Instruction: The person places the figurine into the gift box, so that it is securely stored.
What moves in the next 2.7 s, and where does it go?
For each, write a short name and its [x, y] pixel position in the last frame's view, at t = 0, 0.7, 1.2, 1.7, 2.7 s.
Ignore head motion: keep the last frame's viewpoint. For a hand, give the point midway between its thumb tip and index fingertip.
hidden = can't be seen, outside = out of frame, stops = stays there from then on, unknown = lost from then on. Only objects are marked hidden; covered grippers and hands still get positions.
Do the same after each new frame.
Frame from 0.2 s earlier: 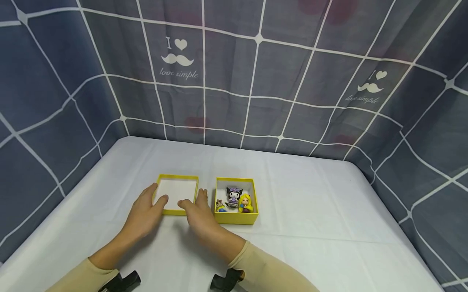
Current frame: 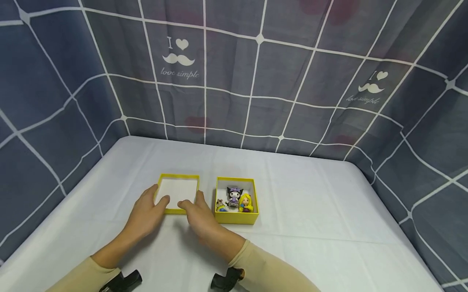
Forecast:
yellow gift box lid: [177, 194] [185, 168] [225, 157] [241, 172] [238, 193]
left hand: [157, 191] [161, 166] [199, 156] [216, 176] [216, 210]
right hand: [187, 197] [201, 173] [243, 161] [260, 174] [254, 208]

